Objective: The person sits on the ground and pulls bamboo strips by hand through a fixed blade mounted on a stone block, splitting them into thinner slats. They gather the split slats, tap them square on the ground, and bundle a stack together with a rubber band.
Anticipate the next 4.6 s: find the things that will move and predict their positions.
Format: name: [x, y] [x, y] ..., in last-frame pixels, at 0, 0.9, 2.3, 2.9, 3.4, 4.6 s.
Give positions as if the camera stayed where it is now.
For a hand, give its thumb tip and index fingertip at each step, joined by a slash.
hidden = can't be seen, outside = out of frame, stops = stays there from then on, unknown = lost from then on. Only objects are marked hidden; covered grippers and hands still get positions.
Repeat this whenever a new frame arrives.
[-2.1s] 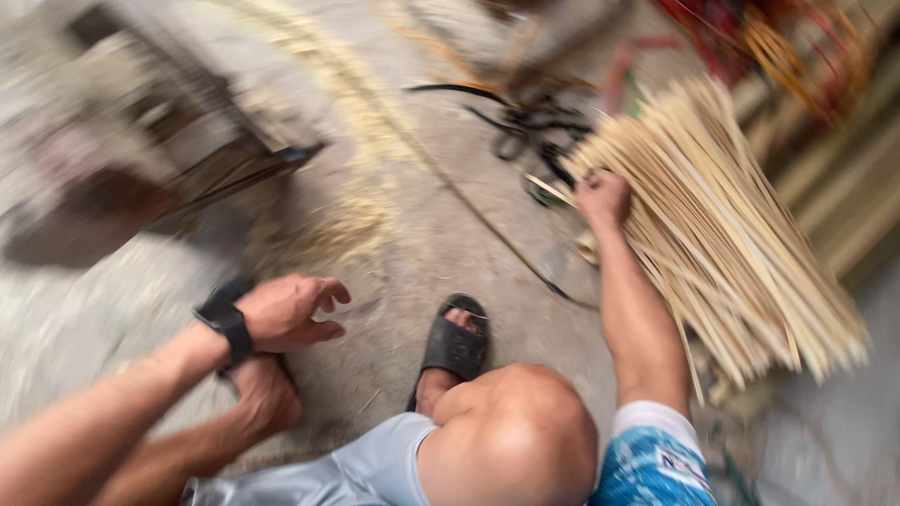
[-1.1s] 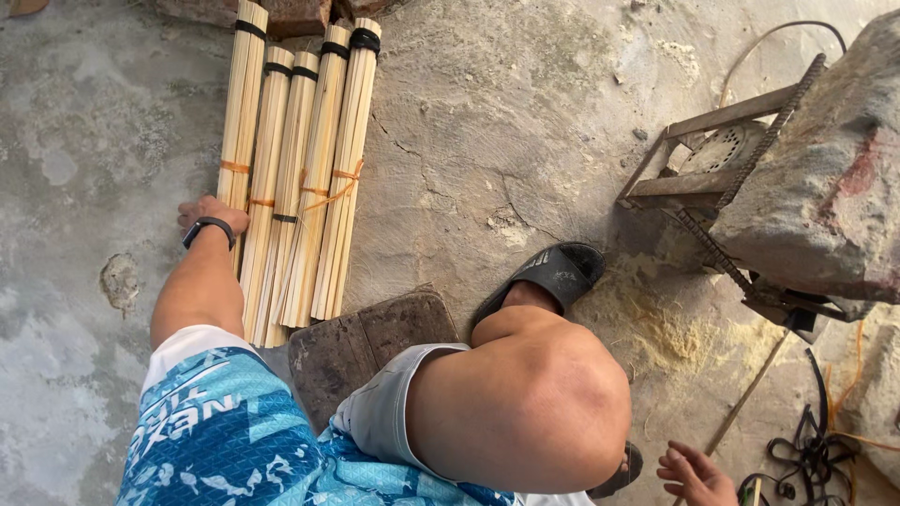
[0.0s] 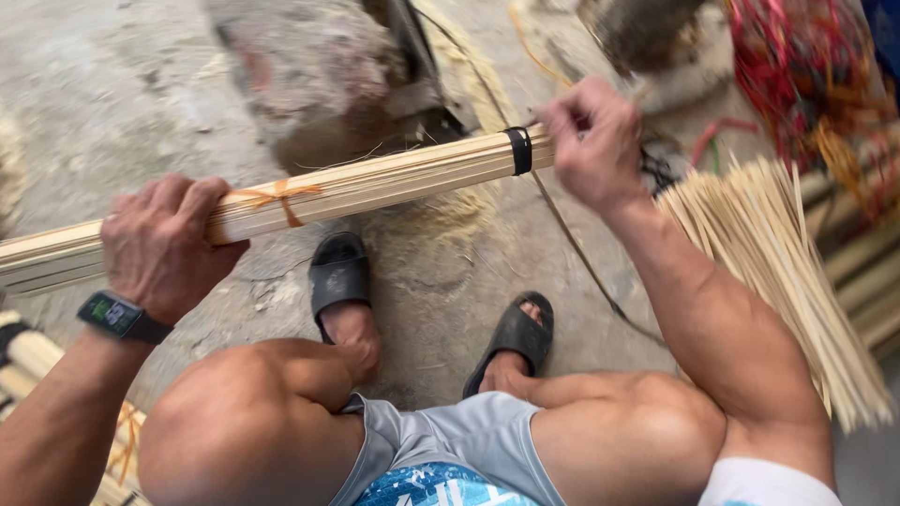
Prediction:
bundle of bamboo strips: [267, 209] [371, 252] [534, 229] [562, 194] [553, 207] [588, 178]
orange tie string: [285, 201] [379, 249] [562, 219] [557, 194] [547, 205] hidden
left hand: [241, 236]/[220, 193] [306, 295]/[308, 244] [481, 233]/[495, 181] [498, 242]/[496, 233] [500, 256]/[492, 240] [586, 308]/[594, 254]
right hand: [552, 101]/[560, 111] [778, 143]/[764, 148] [594, 206]/[591, 216] [633, 186]/[634, 189] [555, 216]/[563, 213] [567, 232]/[583, 202]

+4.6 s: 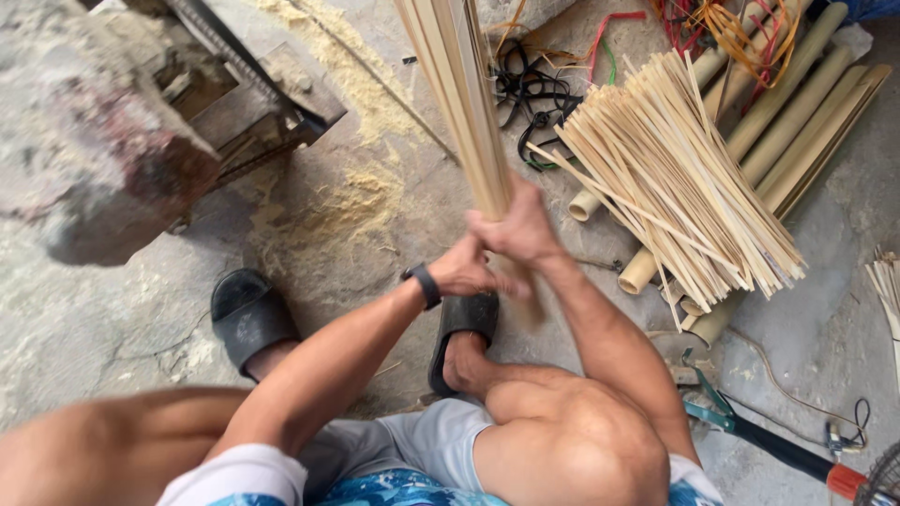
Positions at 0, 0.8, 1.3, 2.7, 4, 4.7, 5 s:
bundle of bamboo strips: [475, 148] [386, 261] [379, 237] [371, 231] stops
single bamboo strip: hidden hidden [396, 208] [433, 187] stops
left hand: [511, 283]/[508, 220] [346, 202]/[355, 185] [336, 166]/[340, 165] [330, 164]/[329, 155] [330, 170]/[329, 161] stops
right hand: [469, 216]/[478, 175] [397, 275]/[398, 244] [379, 194]/[376, 186] [335, 148]/[335, 147] [372, 174]/[370, 174] [365, 189]/[365, 177] [358, 168]/[358, 164]

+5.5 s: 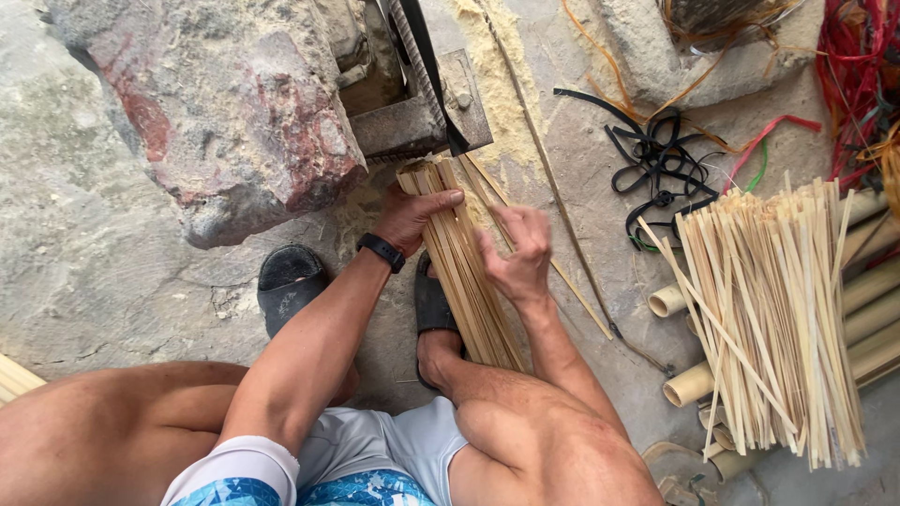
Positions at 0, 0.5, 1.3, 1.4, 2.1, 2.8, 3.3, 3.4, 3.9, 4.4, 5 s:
right hand: [478, 224]/[487, 210] [471, 182]/[472, 183] [469, 182]/[468, 178] [466, 174]/[465, 169] [467, 176]/[464, 180] [479, 198]/[478, 198] [488, 215]/[493, 210] [482, 229]/[485, 223] [473, 185]/[474, 187] [477, 223]/[476, 219] [464, 163]/[464, 168]

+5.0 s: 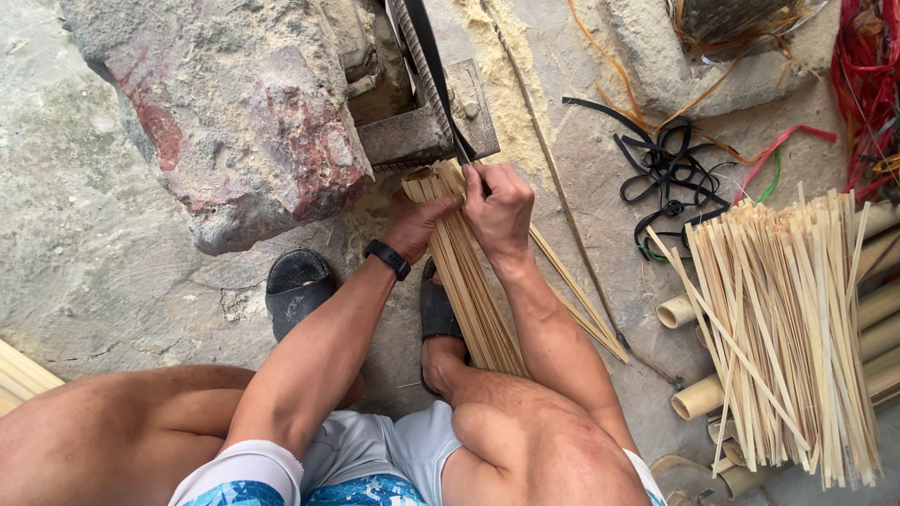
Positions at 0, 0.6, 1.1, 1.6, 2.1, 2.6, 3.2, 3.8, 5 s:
right hand: [471, 172]/[471, 177] [483, 194]/[482, 190] [486, 237]/[487, 230] [472, 181]/[472, 178] [491, 234]/[490, 231] [474, 188]/[477, 195] [471, 180]/[471, 184] [489, 220]/[490, 211] [488, 211]/[493, 202]

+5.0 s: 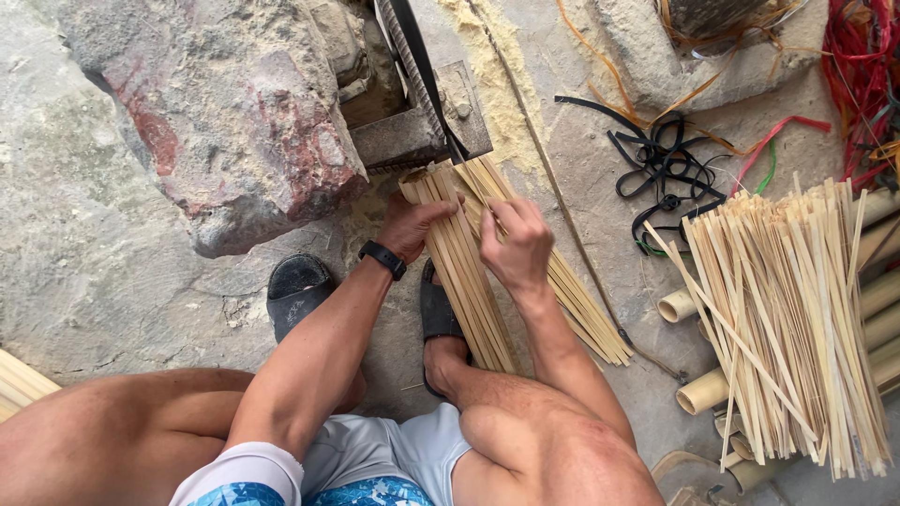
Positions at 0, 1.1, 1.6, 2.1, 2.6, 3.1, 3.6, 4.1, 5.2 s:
right hand: [483, 210]/[488, 200] [485, 236]/[486, 225] [478, 197]/[478, 192] [469, 184]/[469, 181] [484, 224]/[483, 221] [485, 219]/[492, 207] [465, 177]/[465, 176] [484, 213]/[483, 208] [483, 211]/[482, 206]

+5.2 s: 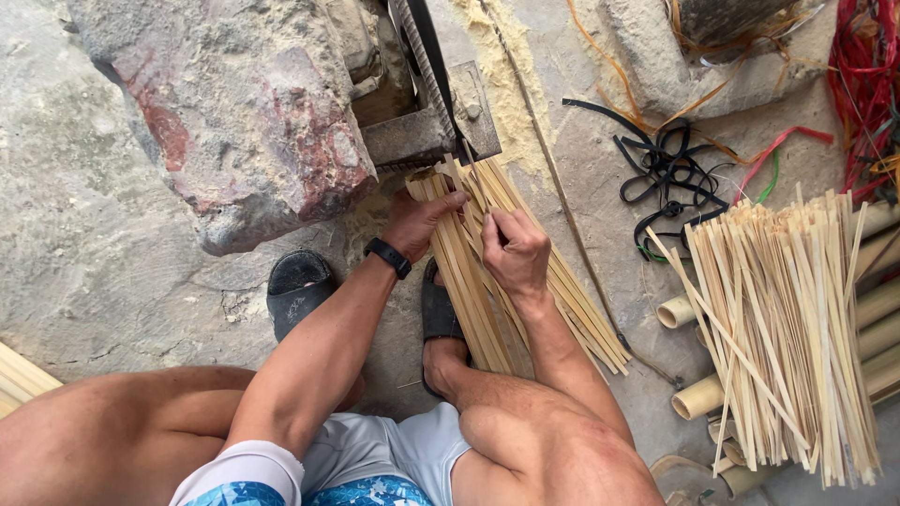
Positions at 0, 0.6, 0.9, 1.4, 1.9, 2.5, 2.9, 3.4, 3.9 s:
right hand: [489, 213]/[488, 208] [494, 229]/[496, 220] [476, 187]/[475, 184] [491, 223]/[489, 222] [491, 225]/[499, 213] [476, 184]/[475, 181] [488, 236]/[497, 219] [485, 201]/[486, 204] [490, 234]/[496, 226]

